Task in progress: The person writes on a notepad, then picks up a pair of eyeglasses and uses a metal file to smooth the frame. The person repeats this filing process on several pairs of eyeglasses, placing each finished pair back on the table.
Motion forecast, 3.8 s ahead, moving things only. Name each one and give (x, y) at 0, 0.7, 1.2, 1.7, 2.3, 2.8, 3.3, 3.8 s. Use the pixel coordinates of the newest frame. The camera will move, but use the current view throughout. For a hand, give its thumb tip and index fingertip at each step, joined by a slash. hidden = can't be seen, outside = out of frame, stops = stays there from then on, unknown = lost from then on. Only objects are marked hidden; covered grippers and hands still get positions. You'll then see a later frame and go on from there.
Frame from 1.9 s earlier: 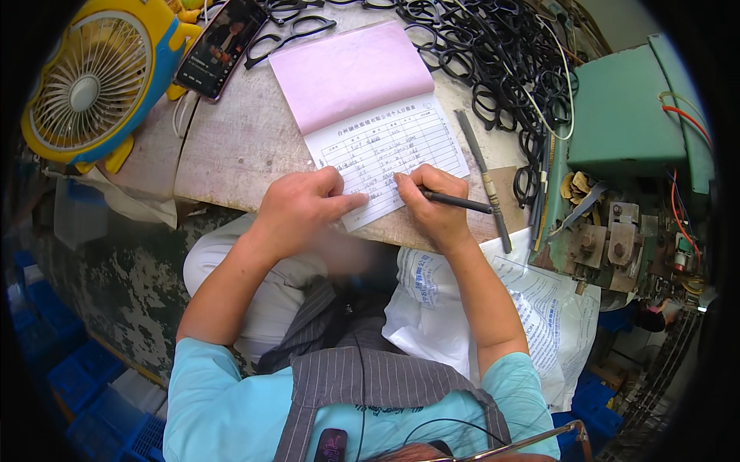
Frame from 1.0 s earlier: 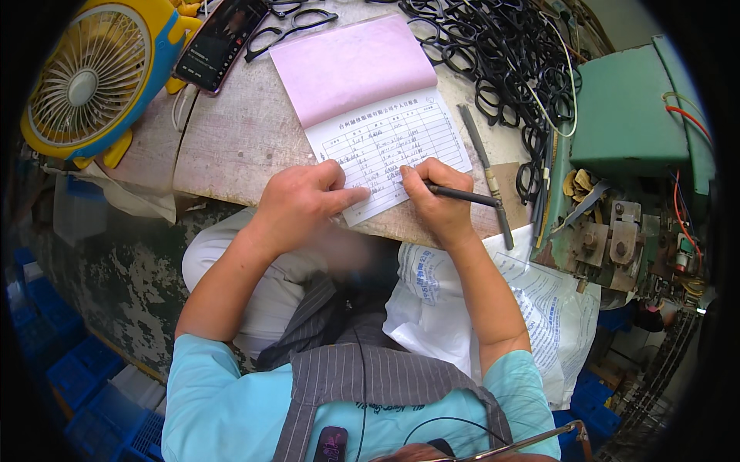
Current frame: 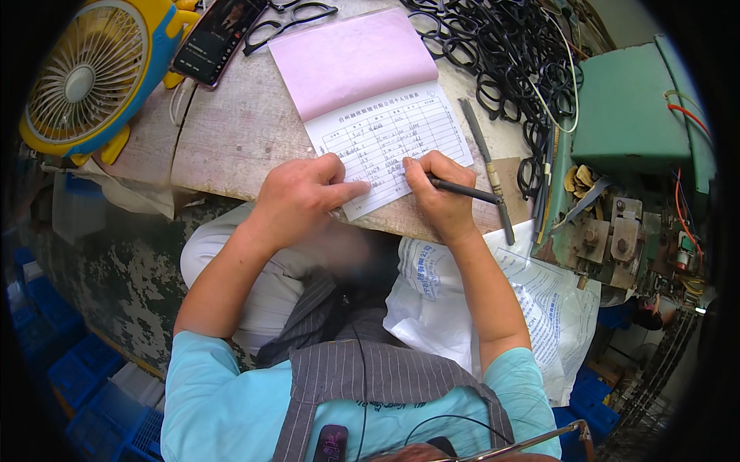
black pen: (460, 189) (473, 186) (467, 184) (476, 184) (469, 183) (469, 183) (471, 183) (478, 182)
right hand: (408, 165)/(421, 179) (423, 157)/(432, 174) (417, 159)/(429, 177) (427, 153)/(434, 174) (421, 156)/(429, 175) (423, 154)/(431, 174) (424, 154)/(435, 174) (432, 150)/(438, 173)

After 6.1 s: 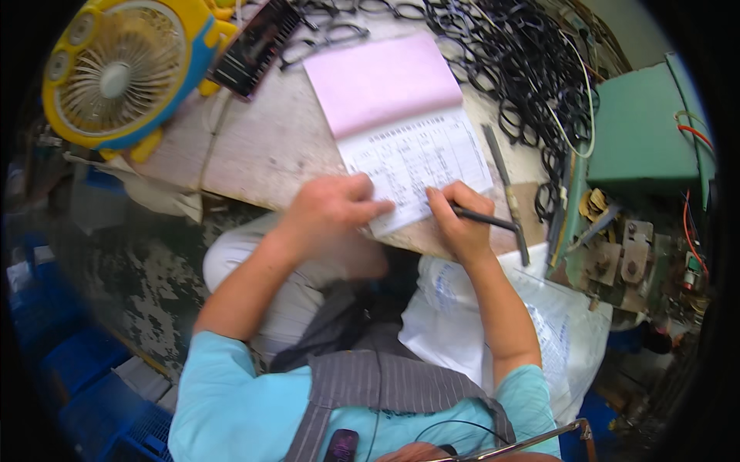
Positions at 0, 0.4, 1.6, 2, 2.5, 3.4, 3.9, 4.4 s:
black pen: (476, 216) (457, 217) (454, 218) (464, 219) (473, 218) (477, 217) (476, 216) (486, 215)

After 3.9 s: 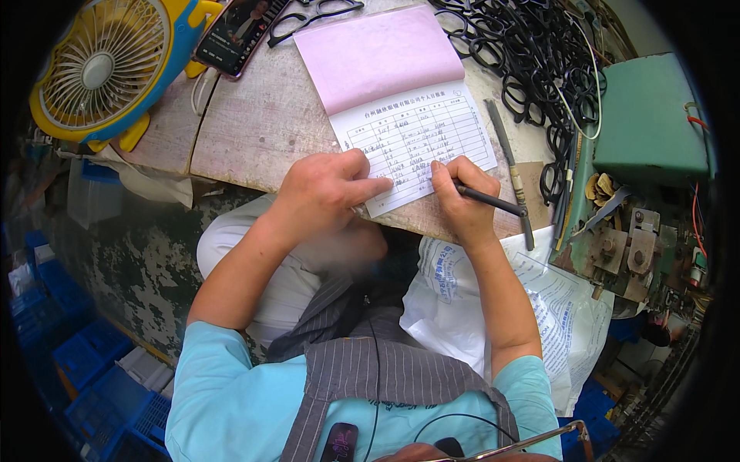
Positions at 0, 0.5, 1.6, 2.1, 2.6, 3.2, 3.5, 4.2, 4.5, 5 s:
black pen: (482, 198) (492, 196) (487, 196) (488, 196) (487, 196) (490, 195) (488, 195) (489, 194) (493, 193) (518, 181)
right hand: (434, 165)/(446, 182) (441, 164)/(450, 181) (436, 167)/(446, 182) (435, 166)/(445, 181) (436, 167)/(449, 185) (439, 164)/(448, 181) (437, 166)/(447, 183) (440, 164)/(450, 182) (442, 161)/(451, 179) (480, 147)/(470, 150)

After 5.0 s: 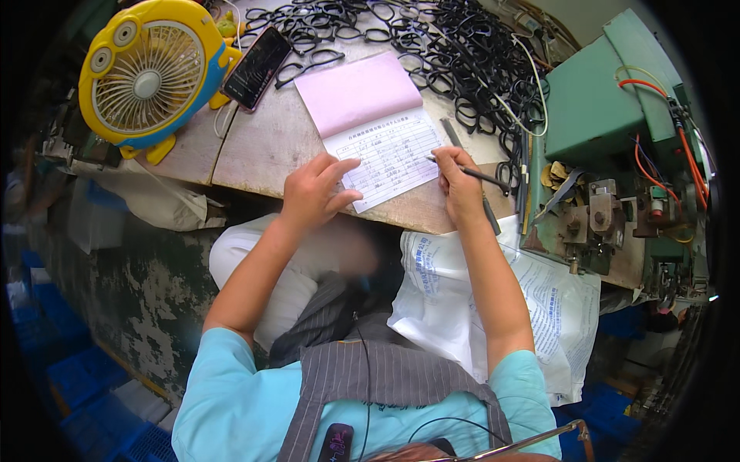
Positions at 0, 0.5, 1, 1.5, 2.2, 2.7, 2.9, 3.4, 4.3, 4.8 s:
black pen: (469, 172) (464, 261) (452, 269) (433, 278) (386, 143) (386, 143) (386, 143) hidden hidden hidden
notepad with pink and white pages: (373, 134) (373, 134) (373, 134) (373, 134) (373, 134) (377, 129) (390, 137) (410, 182) (397, 177) (345, 145)
left hand: (366, 197)/(358, 165) (407, 284)/(407, 269) (414, 283)/(411, 269) (415, 284)/(417, 274) (315, 106)/(286, 88) (324, 90)/(298, 81) (342, 108)/(335, 93) (390, 163)/(370, 139) (382, 195)/(382, 162) (329, 168)/(322, 135)
right hand: (438, 153)/(432, 159) (424, 247)/(417, 255) (411, 265)/(407, 255) (439, 247)/(400, 241) (381, 194)/(392, 151) (369, 177)/(370, 147) (376, 173)/(385, 144) (424, 240)/(420, 226) (429, 227)/(455, 182) (386, 294)/(394, 282)

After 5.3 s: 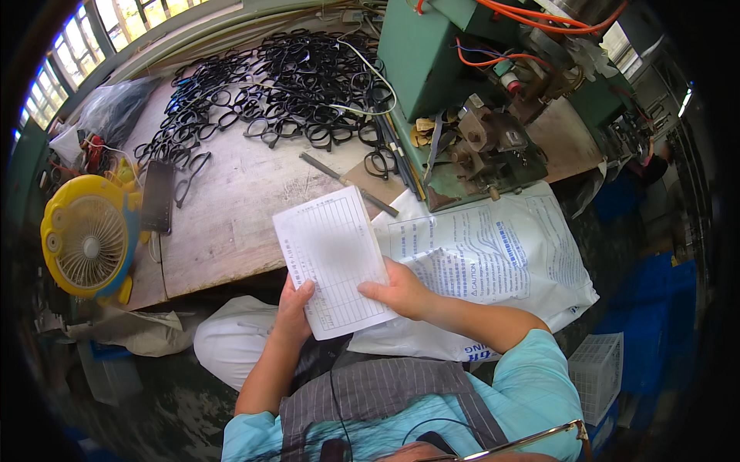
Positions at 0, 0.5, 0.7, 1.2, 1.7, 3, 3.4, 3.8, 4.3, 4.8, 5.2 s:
notepad with pink and white pages: (335, 261) (535, 221) (628, 251) (579, 326) (440, 242) hidden hidden hidden hidden hidden hidden
white plastic sack with blue print: (480, 266) (448, 282) (459, 279) (503, 178) (508, 180) (440, 297) (440, 297) (440, 297) (440, 297) (457, 304) (451, 269)
left hand: (311, 282)/(317, 258) (362, 313)/(370, 308) (368, 307)/(386, 313) (357, 157)/(412, 126) (372, 193)/(412, 148) (424, 259)/(431, 257) (431, 279)/(438, 277) (426, 271)/(432, 269) (317, 269)/(314, 260) (412, 343)/(424, 320) (390, 286)/(395, 270)
right hand: (358, 288)/(350, 264) (550, 260)/(549, 239) (624, 278)/(628, 268) (581, 345)/(578, 337) (452, 252)/(454, 241) (454, 263)/(454, 255) (462, 275)/(462, 267) (467, 282)/(466, 274) (485, 307)/(482, 297) (570, 268)/(572, 265) (489, 266)/(497, 264)

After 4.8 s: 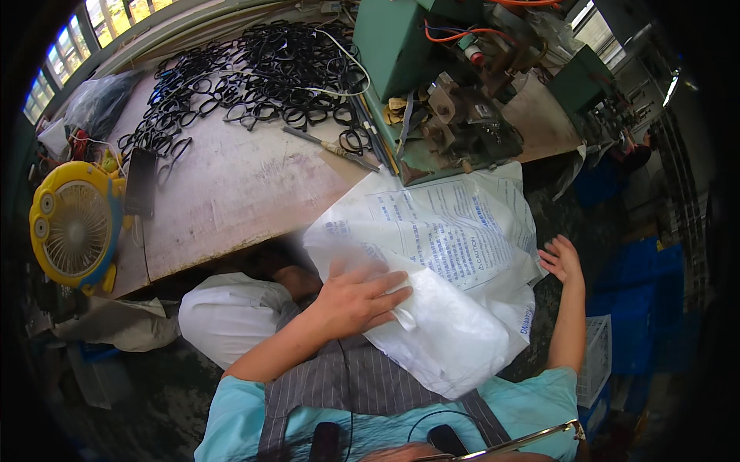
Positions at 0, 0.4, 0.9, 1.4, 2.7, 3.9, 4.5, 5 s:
white plastic sack with blue print: (434, 271) (429, 247) (391, 231) (422, 217) (441, 195) stops
metal file: (331, 148) (331, 148) (331, 148) (331, 148) (310, 155) (307, 163) (298, 177) (341, 155)
heap of black eyeglass frames: (289, 72) (289, 72) (289, 72) (289, 72) (289, 72) (295, 77) (294, 98) (288, 99)
left hand: (391, 313)/(400, 289) (369, 263)/(373, 248) (328, 284)/(324, 267) (322, 266)/(316, 260) (247, 133)/(245, 130) (280, 43)/(263, 41) (277, 93)/(275, 86) (264, 145)/(260, 137)
right hand: (550, 244)/(552, 242) (467, 242)/(476, 242) (405, 231)/(419, 210) (339, 239)/(338, 230) (329, 165)/(330, 161) (321, 180)/(321, 167) (323, 182)/(322, 177) (363, 179)/(366, 171)

